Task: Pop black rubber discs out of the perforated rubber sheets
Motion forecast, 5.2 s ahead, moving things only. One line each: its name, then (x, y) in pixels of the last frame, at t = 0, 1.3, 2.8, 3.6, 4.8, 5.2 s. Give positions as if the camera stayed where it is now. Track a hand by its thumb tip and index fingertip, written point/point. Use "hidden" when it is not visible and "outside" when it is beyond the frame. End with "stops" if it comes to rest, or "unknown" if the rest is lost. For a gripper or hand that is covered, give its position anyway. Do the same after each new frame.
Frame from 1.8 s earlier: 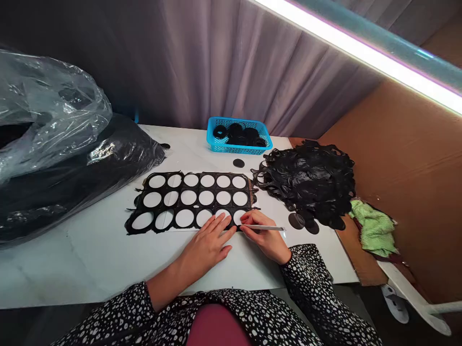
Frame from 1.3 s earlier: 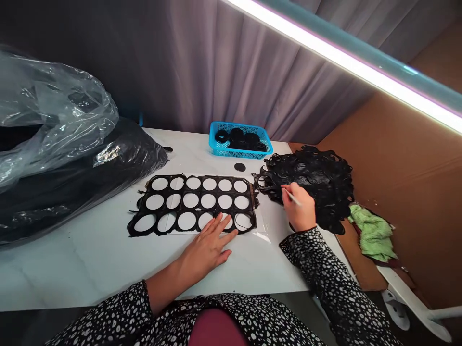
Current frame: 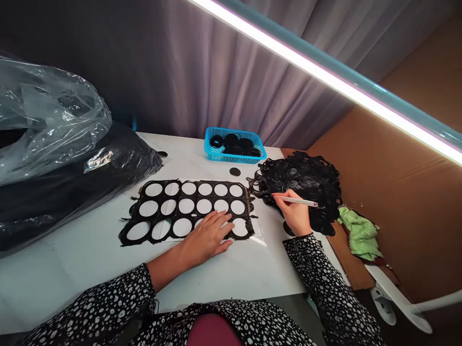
silver tweezers: (297, 201) (276, 184) (245, 188) (231, 203) hidden (255, 204)
left hand: (230, 241)/(235, 228) (230, 236)/(235, 222) (223, 224)/(221, 204) (224, 226)/(222, 207) (265, 218)/(255, 202) (232, 234)/(234, 213)
right hand: (276, 195)/(278, 202) (266, 182)/(265, 185) (230, 192)/(235, 196) (220, 200)/(219, 202) (294, 177)/(297, 175) (238, 207)/(243, 211)

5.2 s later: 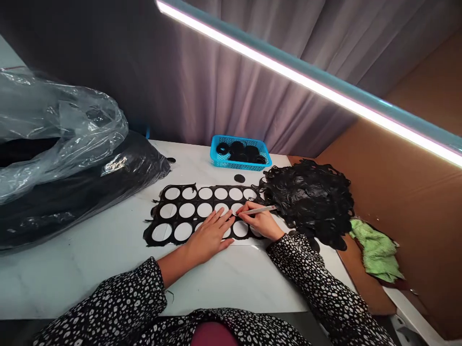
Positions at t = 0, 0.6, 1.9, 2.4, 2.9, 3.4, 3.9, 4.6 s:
silver tweezers: (258, 210) (247, 225) (252, 259) (303, 200) (263, 197) (247, 225) (241, 214) (231, 197)
bunch of thin black rubber rings: hidden hidden hidden hidden (247, 200) (229, 222) (227, 224) (216, 210)
left hand: (233, 240)/(236, 219) (231, 240)/(235, 220) (226, 255)/(236, 240) (223, 255)/(235, 240) (235, 281)/(237, 256) (236, 278)/(235, 261) (235, 278)/(234, 257) (215, 241)/(219, 240)
right hand: (240, 213)/(245, 217) (234, 220)/(233, 221) (238, 243)/(236, 247) (277, 194)/(281, 200) (247, 200)/(254, 204) (233, 240)/(238, 239) (232, 240)/(234, 245) (217, 211)/(227, 208)

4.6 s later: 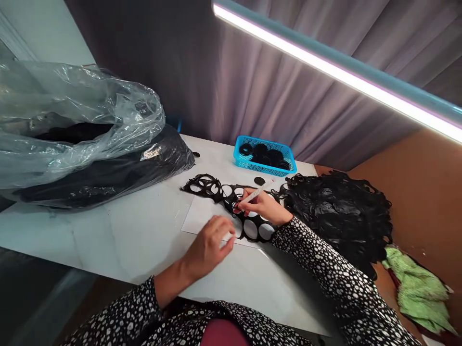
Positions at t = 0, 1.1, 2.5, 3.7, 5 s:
silver tweezers: (253, 195) (256, 195) (268, 200) (287, 210) (300, 209)
bunch of thin black rubber rings: (236, 206) hidden hidden (267, 211) (284, 209)
thin black rubber ring: hidden hidden (234, 224) (256, 218) (270, 220)
left hand: (232, 235)/(236, 235) (238, 219)/(240, 223) (236, 212)/(230, 219) (268, 219)/(256, 208) (276, 229)/(276, 206)
right hand: (237, 206)/(247, 206) (238, 195)/(243, 198) (248, 196)/(252, 200) (273, 203)/(271, 207) (290, 202)/(287, 205)

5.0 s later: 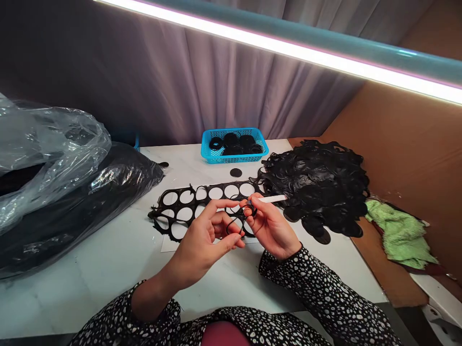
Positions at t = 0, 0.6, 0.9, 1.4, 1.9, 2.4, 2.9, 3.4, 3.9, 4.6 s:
silver tweezers: (268, 200) (266, 200) (274, 190) (269, 222) (250, 118) (252, 143) (276, 211) stops
bunch of thin black rubber rings: (250, 207) (249, 216) (260, 207) (274, 235) (241, 128) hidden hidden hidden hidden hidden
thin black rubber ring: (236, 225) (237, 227) (229, 229) (219, 208) (210, 213) (213, 208) (267, 189) (309, 160) hidden hidden
heap of black rubber pieces: (316, 184) (316, 184) (316, 184) (316, 184) (316, 184) (316, 184) (308, 170) (309, 171) (308, 173) (297, 173)
left hand: (241, 234)/(238, 208) (243, 236)/(246, 216) (229, 232)/(229, 222) (223, 215)/(220, 200) (213, 221)/(216, 215) (215, 216)/(216, 208) (270, 195)/(266, 184) (326, 166)/(320, 140) (307, 161)/(298, 147) (299, 162)/(289, 148)
right hand: (253, 198)/(253, 201) (247, 201)/(246, 208) (257, 193)/(256, 198) (280, 248)/(281, 247) (242, 129)/(239, 131) (247, 158)/(245, 157) (330, 158)/(344, 151) (298, 164)/(295, 149) (365, 154)/(357, 151) (339, 162)/(336, 157)

